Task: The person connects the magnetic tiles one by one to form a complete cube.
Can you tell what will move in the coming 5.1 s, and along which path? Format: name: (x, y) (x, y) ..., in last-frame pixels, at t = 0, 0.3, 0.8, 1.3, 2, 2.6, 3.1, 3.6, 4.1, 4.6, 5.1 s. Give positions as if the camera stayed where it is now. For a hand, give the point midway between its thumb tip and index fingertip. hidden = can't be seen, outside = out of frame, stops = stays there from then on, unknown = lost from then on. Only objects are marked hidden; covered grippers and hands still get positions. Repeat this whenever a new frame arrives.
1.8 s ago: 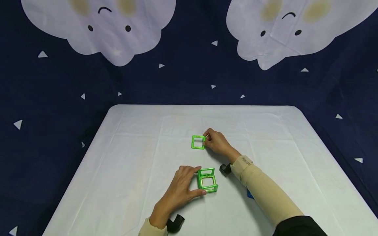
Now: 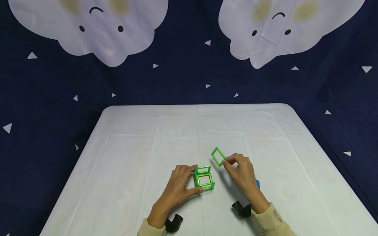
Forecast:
green square magnetic tile: (219, 157) (219, 165) (218, 175) (216, 176) (214, 177) stops
right hand: (225, 162) (225, 171) (223, 180) (221, 182) (217, 183) (218, 181) (236, 178) (254, 182) (257, 186) stops

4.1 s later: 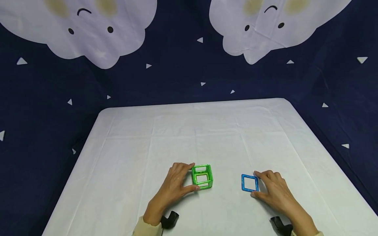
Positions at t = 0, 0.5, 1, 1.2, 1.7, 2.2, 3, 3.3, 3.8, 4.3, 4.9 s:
blue square magnetic tile: (250, 184) (249, 184) (249, 183) (247, 181) (244, 174) (231, 167) (206, 167) (201, 169) (199, 173) stops
right hand: (254, 183) (254, 185) (253, 184) (253, 183) (251, 177) (238, 169) (212, 168) (207, 171) (203, 174) stops

